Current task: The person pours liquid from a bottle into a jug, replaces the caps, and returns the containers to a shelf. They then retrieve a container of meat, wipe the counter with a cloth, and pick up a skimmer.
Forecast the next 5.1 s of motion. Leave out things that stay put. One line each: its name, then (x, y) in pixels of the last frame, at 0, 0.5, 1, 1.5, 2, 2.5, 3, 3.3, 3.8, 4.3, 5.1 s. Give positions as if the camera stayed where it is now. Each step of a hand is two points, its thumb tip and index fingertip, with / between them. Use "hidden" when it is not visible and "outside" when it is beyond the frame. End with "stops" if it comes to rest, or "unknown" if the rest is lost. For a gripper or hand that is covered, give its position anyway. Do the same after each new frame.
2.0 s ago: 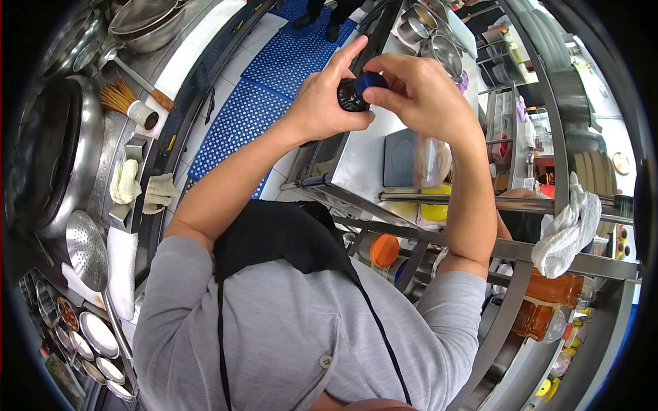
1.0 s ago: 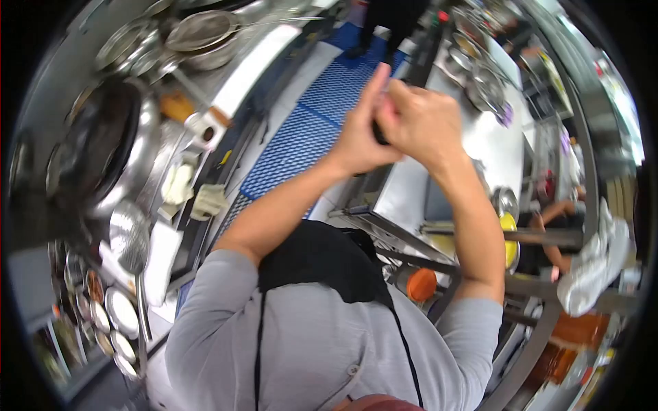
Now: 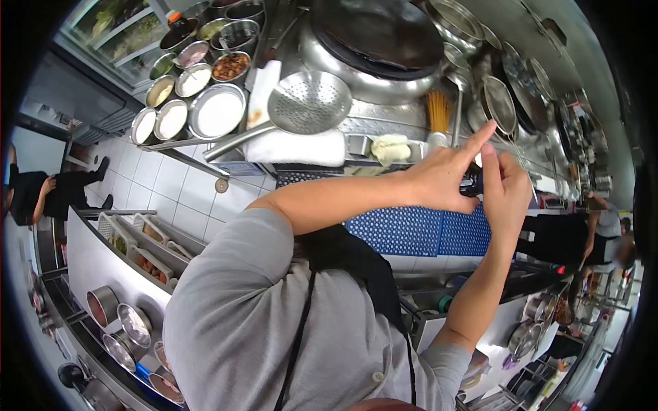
dark sauce bottle with blue cap: (472, 181) (422, 129) (463, 198) (433, 99) (158, 4) (150, 28) (169, 35) stops
translucent sauce jug with white cap: (475, 368) (475, 368) (475, 368) (461, 356) (457, 274) (371, 160) (345, 128) (292, 108) (190, 111) (235, 156) (294, 234)
left hand: (472, 204)/(488, 120) (438, 151)/(446, 82) (481, 200)/(492, 174) (471, 102)/(461, 75) outside (147, 12)/(140, 15) (171, 29)/(154, 30) (137, 47)/(133, 40) (199, 166)/(192, 100) (209, 174)/(241, 117) (273, 206)/(287, 186)
right hand: (491, 150)/(493, 169) (479, 102)/(468, 131) (496, 333)/(499, 343) (479, 361)/(473, 371) (493, 282)/(487, 287) (427, 163)/(432, 156) (402, 129)/(407, 116) (353, 102)/(354, 85) (224, 116)/(217, 98) (239, 150)/(244, 162) (315, 220)/(313, 237)

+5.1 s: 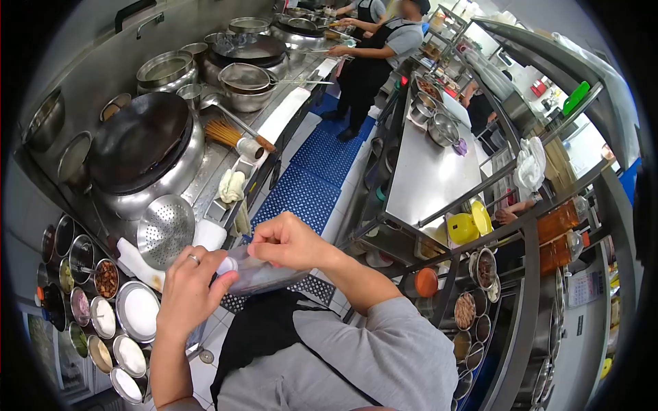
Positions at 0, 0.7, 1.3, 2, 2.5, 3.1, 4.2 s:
translucent sauce jug with white cap: (257, 271) (249, 244) outside hidden hidden hidden hidden
left hand: (231, 277)/(221, 260) (234, 257)/(225, 245) outside/(137, 402) unknown
right hand: (252, 252)/(264, 259) (247, 231)/(261, 234) (139, 382)/(148, 380) unknown

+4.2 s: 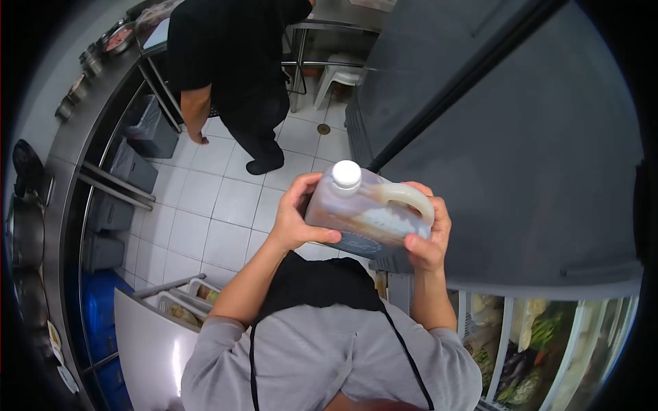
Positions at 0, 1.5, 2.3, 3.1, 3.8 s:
translucent sauce jug with white cap: (367, 214) outside outside outside hidden
left hand: (340, 237)/(327, 176) outside outside outside outside
right hand: (409, 240)/(411, 204) outside outside outside unknown

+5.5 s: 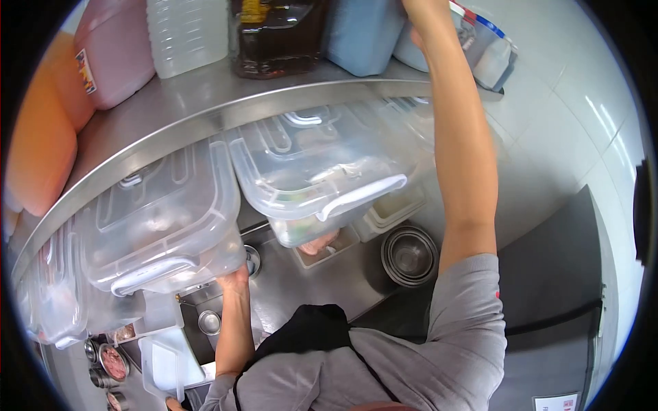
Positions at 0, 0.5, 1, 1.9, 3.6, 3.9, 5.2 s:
translucent sauce jug with white cap: (364, 34) (349, 29) (346, 32) hidden hidden hidden (349, 13)
right hand: outside (335, 9)/outside (342, 16)/outside (307, 101)/(297, 107) unknown

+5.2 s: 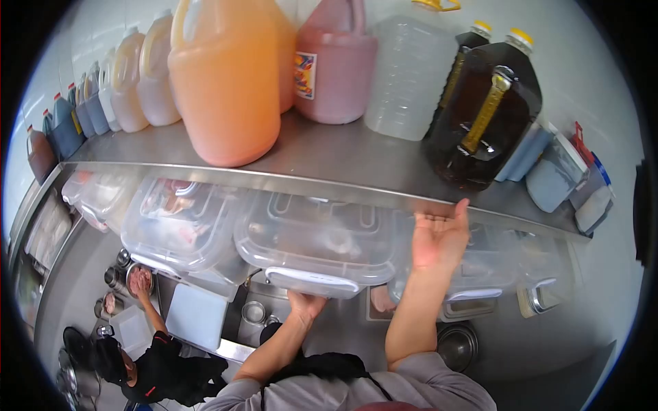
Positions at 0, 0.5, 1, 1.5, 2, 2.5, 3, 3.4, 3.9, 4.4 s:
left hand: (291, 273)/(312, 263) (299, 269)/(320, 257) (290, 275)/(310, 266) (278, 264)/(297, 250) (317, 264)/(334, 252) (323, 264)/(336, 256) (324, 265)/(338, 258) (323, 265)/(337, 255) (319, 267)/(334, 257) (351, 259)/(353, 253)
right hand: (469, 201)/(455, 187) (467, 200)/(449, 188) (466, 196)/(447, 184) (464, 194)/(447, 180) (456, 198)/(448, 193) (508, 326)/(508, 318) (439, 260)/(437, 252) (438, 262)/(434, 255) (425, 266)/(418, 262) (414, 271)/(406, 269)

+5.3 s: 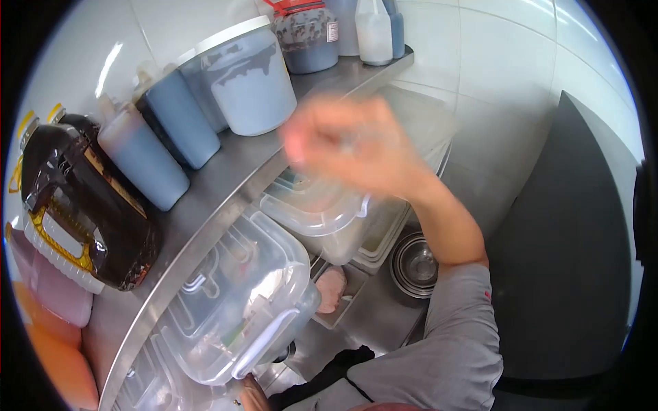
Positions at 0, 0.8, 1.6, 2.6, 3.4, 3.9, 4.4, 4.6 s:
wide plastic jar with white lid: (248, 79) (306, 55) (293, 53) hidden hidden hidden hidden hidden
left hand: (212, 346)/(211, 338) (215, 359)/(214, 351) (214, 364)/(213, 356) (212, 370)/(209, 356) unknown
right hand: (300, 159)/(302, 147) (288, 58)/outside (286, 60)/(312, 39) (294, 287)/(278, 285) unknown

